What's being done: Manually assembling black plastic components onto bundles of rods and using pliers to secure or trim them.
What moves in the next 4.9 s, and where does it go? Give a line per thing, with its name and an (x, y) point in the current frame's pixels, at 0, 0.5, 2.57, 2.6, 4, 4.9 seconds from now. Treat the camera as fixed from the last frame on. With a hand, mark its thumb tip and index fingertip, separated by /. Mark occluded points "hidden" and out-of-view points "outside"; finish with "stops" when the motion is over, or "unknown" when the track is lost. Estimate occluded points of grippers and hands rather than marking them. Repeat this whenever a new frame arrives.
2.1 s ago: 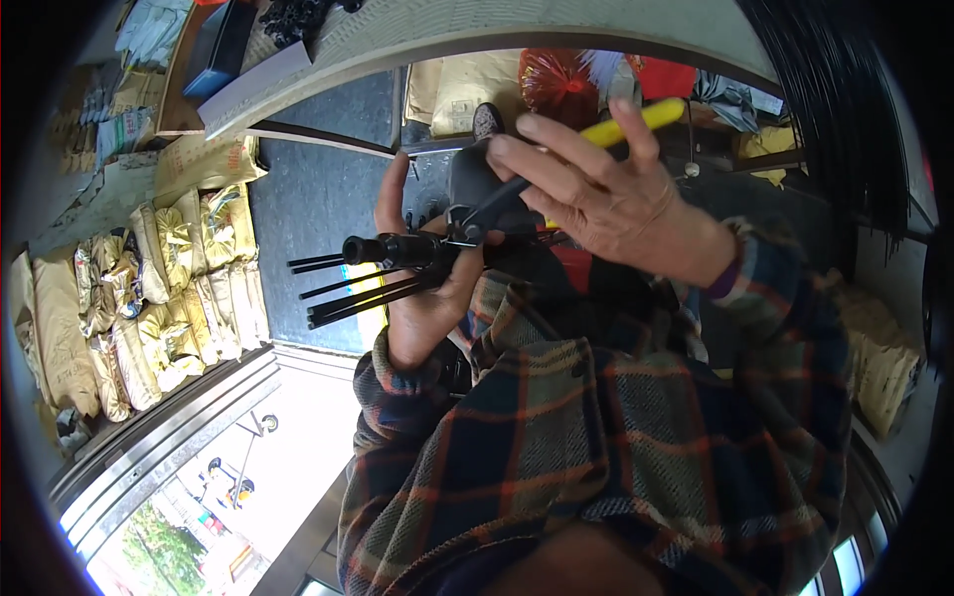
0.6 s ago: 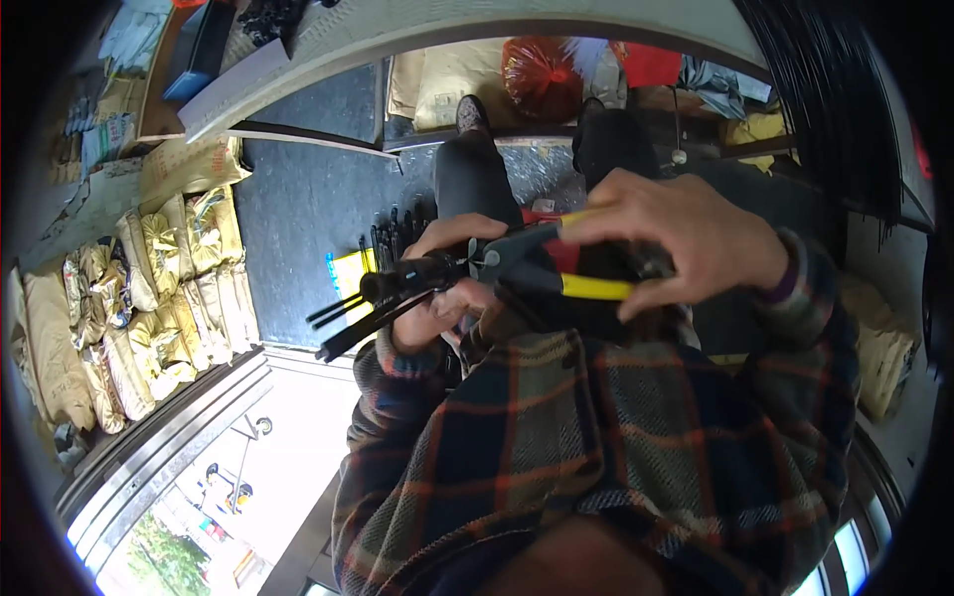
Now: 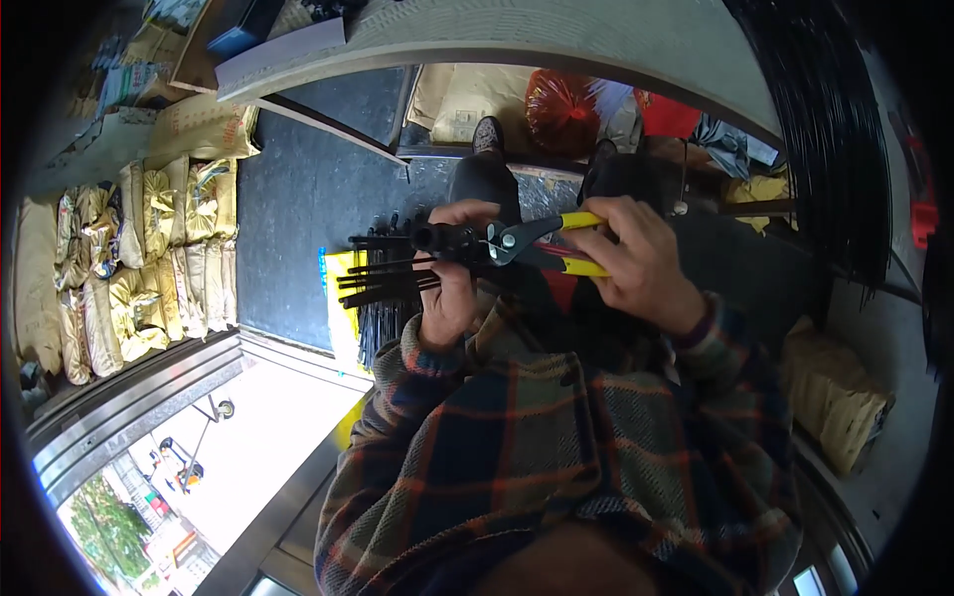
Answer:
yellow-handled pliers: (555, 244) (539, 272) (558, 220) (558, 221) (537, 203) outside
black rod bundle with plastic hub: (435, 259) (431, 184) (406, 224) (406, 225) (407, 210) (440, 199)
left hand: (442, 258)/(488, 207) (407, 203)/(504, 197) (398, 229)/(457, 197) (400, 230)/(458, 197) (394, 210)/(446, 174) (437, 189)/(485, 173)
right hand: (596, 253)/(577, 230) (573, 308)/(548, 321) (567, 241)/(552, 187) (567, 242)/(552, 189) (546, 224)/(563, 191) outside

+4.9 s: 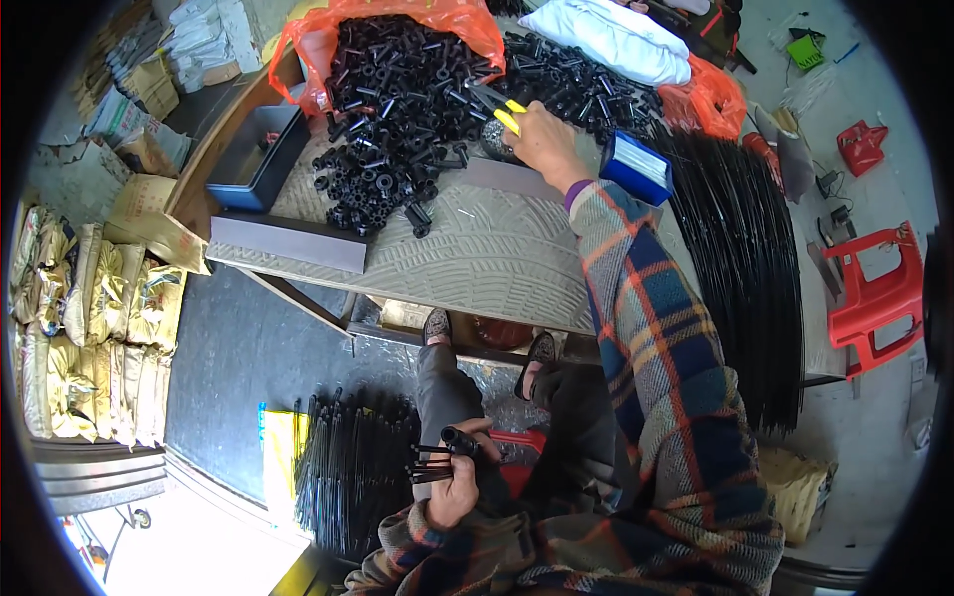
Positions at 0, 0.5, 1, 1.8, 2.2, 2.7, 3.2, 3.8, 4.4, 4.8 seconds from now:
yellow-handled pliers: (504, 110) (553, 137) (588, 482) (554, 480) (569, 472) (561, 465) (584, 493) (578, 426) (624, 257) (624, 257)
black rod bundle with plastic hub: (452, 453) (431, 469) (488, 538) (446, 533) (462, 522) (461, 535) (459, 539) (450, 512) (454, 447) (547, 442)
left hand: (458, 453)/(483, 425) (428, 464)/(466, 432) (500, 548)/(521, 493) (471, 540)/(502, 483) (486, 538)/(502, 480) (489, 553)/(501, 476) (478, 558)/(506, 490) (454, 523)/(487, 459) (263, 462)/(288, 413) (556, 487)/(542, 439)
right hand: (509, 137)/(516, 126) (524, 178)/(526, 177) (531, 518)/(531, 505) (558, 489)/(558, 483) (599, 470)/(591, 458) (598, 465)/(592, 452) (611, 516)/(596, 507) (582, 475)/(578, 452) (517, 538)/(494, 506) (539, 450)/(535, 432)

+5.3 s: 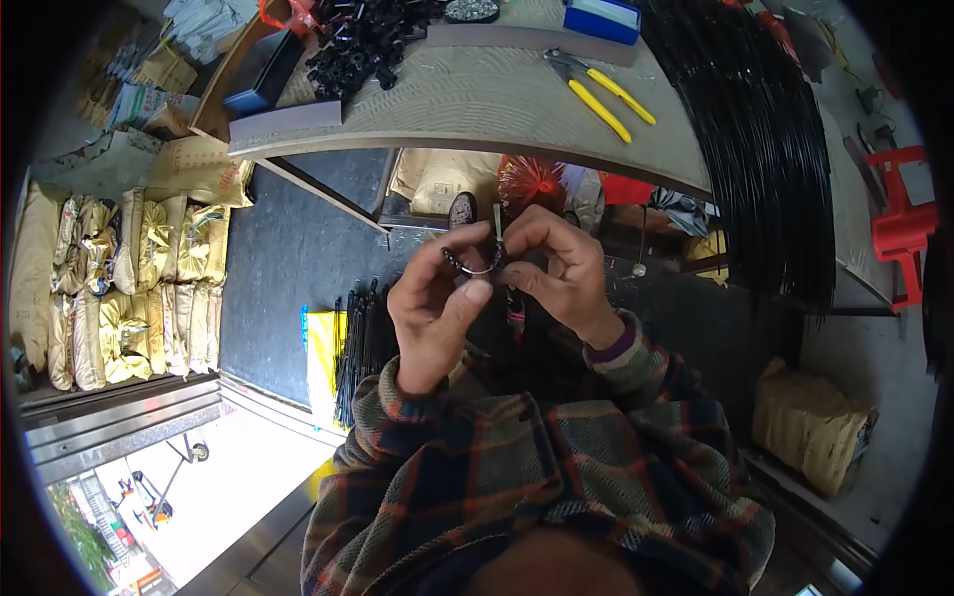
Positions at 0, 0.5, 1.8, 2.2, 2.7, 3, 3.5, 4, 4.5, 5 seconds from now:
black rod bundle with plastic hub: (484, 268) (443, 296) (539, 208) (556, 199) (543, 197) (532, 208) (517, 237) (466, 274) (445, 345) (445, 336)
round black plastic cap: hidden hidden (556, 180) (573, 169) (559, 171) (540, 191) (514, 202) (448, 249) (443, 332) (439, 325)
left hand: (490, 280)/(477, 241) (446, 312)/(455, 294) (563, 223)/(551, 189) (582, 213)/(569, 184) (560, 212)/(551, 177) (541, 222)/(525, 175) (508, 226)/(501, 183) (442, 266)/(454, 238) (432, 345)/(451, 323) (427, 337)/(442, 316)
right hand: (503, 285)/(510, 250) (399, 92)/(397, 84) (571, 193)/(564, 168) (588, 172)/(586, 161) (572, 191)/(565, 160) (559, 200)/(551, 184) (539, 205)/(568, 146) (468, 280)/(490, 256) (476, 356)/(472, 322) (475, 340)/(470, 309)

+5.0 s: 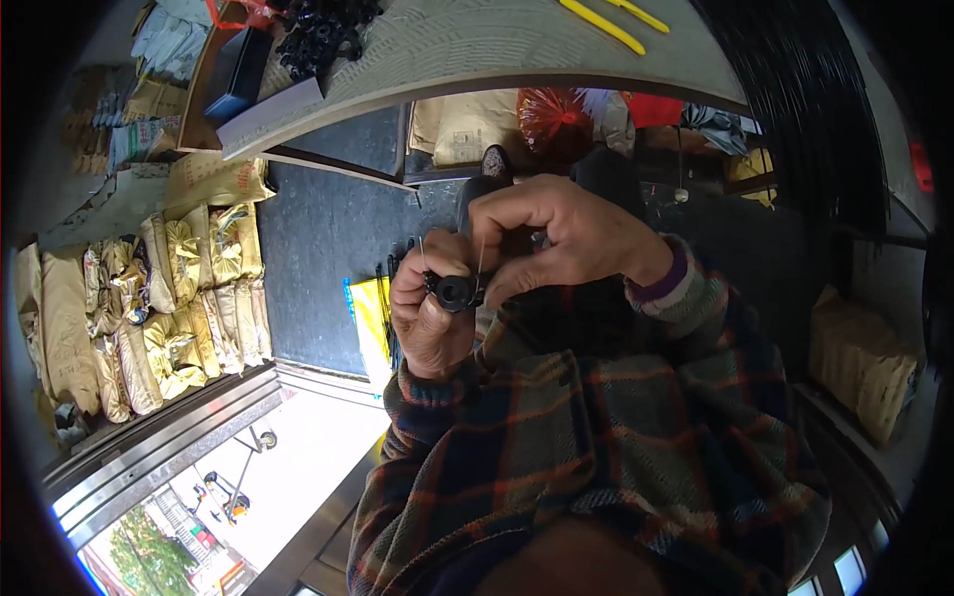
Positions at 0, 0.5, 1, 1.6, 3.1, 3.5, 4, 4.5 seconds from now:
yellow-handled pliers: (608, 15) (608, 15) (608, 15) (608, 15) (555, 181) (552, 217) (598, 270) (647, 317)
black rod bundle with plastic hub: (462, 302) (456, 285) (469, 268) (490, 301) (446, 259) (449, 263) (504, 304) (550, 318)
round black plastic cap: (453, 292) (450, 273) (437, 274) (468, 305) (437, 245) (441, 254) (496, 305) (544, 317)
left hand: (438, 309)/(457, 280) (443, 284)/(444, 255) (448, 286)/(428, 235) (509, 335)/(503, 287) (407, 269)/(478, 232) (442, 286)/(463, 208) (554, 354)/(532, 266) (568, 376)/(590, 284)
right hand: (496, 303)/(487, 268) (470, 286)/(472, 247) (493, 280)/(479, 257) (514, 286)/(492, 275) (544, 152)/(513, 147) (585, 203)/(569, 186) (635, 270)/(617, 235) (690, 356)/(646, 306)

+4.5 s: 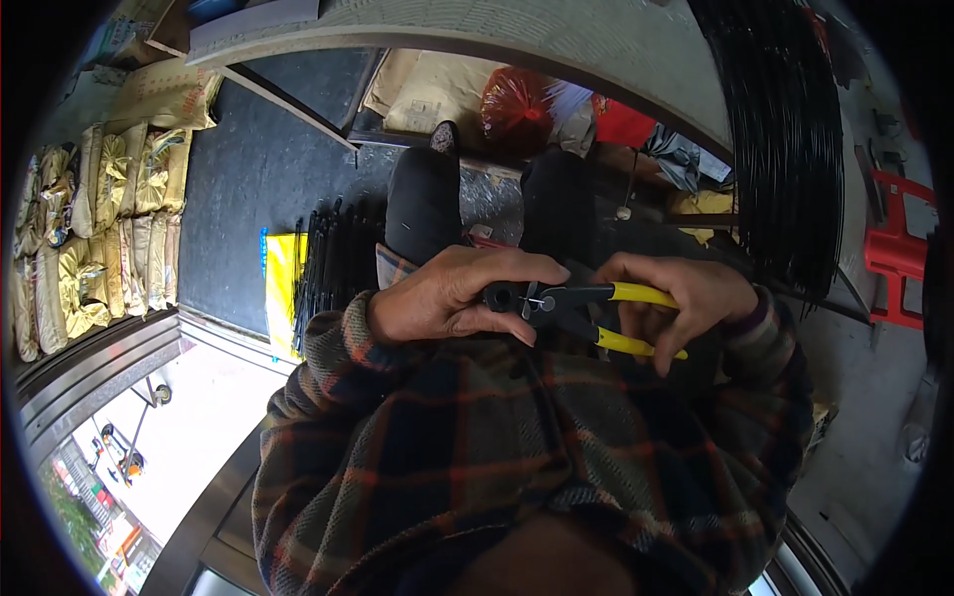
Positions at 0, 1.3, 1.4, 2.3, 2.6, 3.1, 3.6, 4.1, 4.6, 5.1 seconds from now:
yellow-handled pliers: (599, 314) outside outside outside (467, 56) (571, 155) (558, 208) (527, 179) (530, 186) (581, 219)
black rod bundle with plastic hub: (507, 298) (450, 210) (448, 208) (356, 149) (395, 170) (445, 240) (387, 228) (409, 217) (417, 210) (434, 235)
round black plastic cap: (501, 297) (448, 197) (445, 197) (349, 141) (390, 160) (438, 229) (380, 215) (401, 208) (414, 199) (428, 225)
left hand: (516, 362)/(557, 270) (430, 198)/(489, 162) (428, 201)/(487, 166) (318, 139)/(394, 129) (360, 164)/(423, 144) (421, 252)/(466, 198) (349, 239)/(430, 196) (367, 229)/(441, 179) (390, 213)/(462, 164) (399, 240)/(471, 215)
right hand: (643, 358)/(601, 304) outside outside outside (421, 141)/(426, 146) (470, 222)/(478, 210) (583, 200)/(570, 187) (575, 162)/(564, 133) (580, 190)/(557, 176) (606, 255)/(599, 234)

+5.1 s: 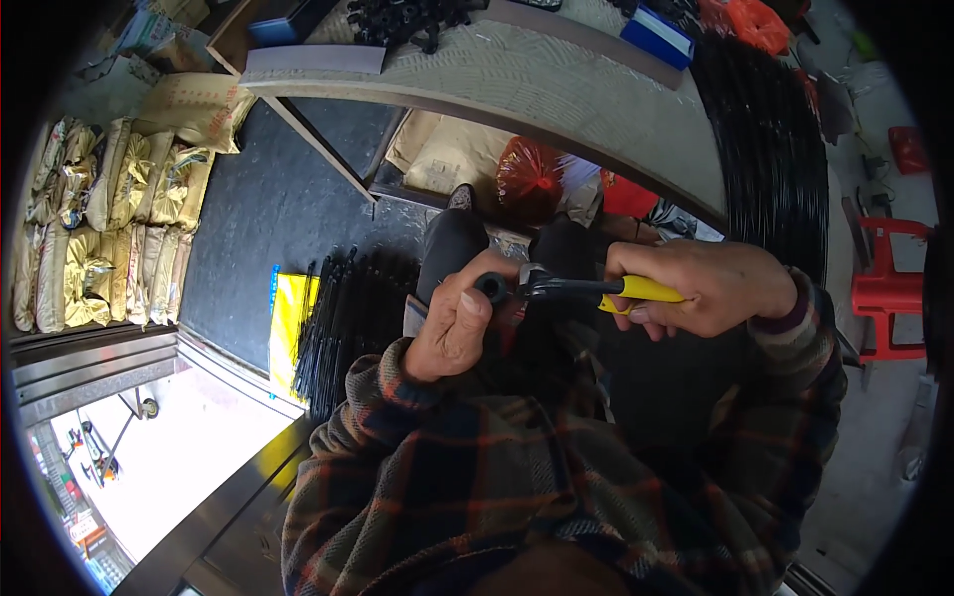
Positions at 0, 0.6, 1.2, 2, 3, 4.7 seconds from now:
yellow-handled pliers: (614, 291) (635, 109) (659, 115) stops
black rod bundle with plastic hub: (495, 297) (245, 321) (330, 319) hidden hidden hidden
round black plastic cap: (490, 288) (105, 395) hidden hidden hidden hidden
loose bunch of black rods: hidden hidden hidden hidden (846, 93) (661, 109)
left hand: (473, 299)/(521, 281) (111, 430)/(94, 342) (356, 280)/(335, 264) (519, 268)/(516, 235) (734, 220)/(740, 163) (673, 27)/(679, 40)
right hand: (632, 320)/(627, 303) (643, 119)/(653, 97) (742, 175)/(756, 152) (716, 132)/(720, 129) (845, 101)/(842, 105) (680, 124)/(659, 138)

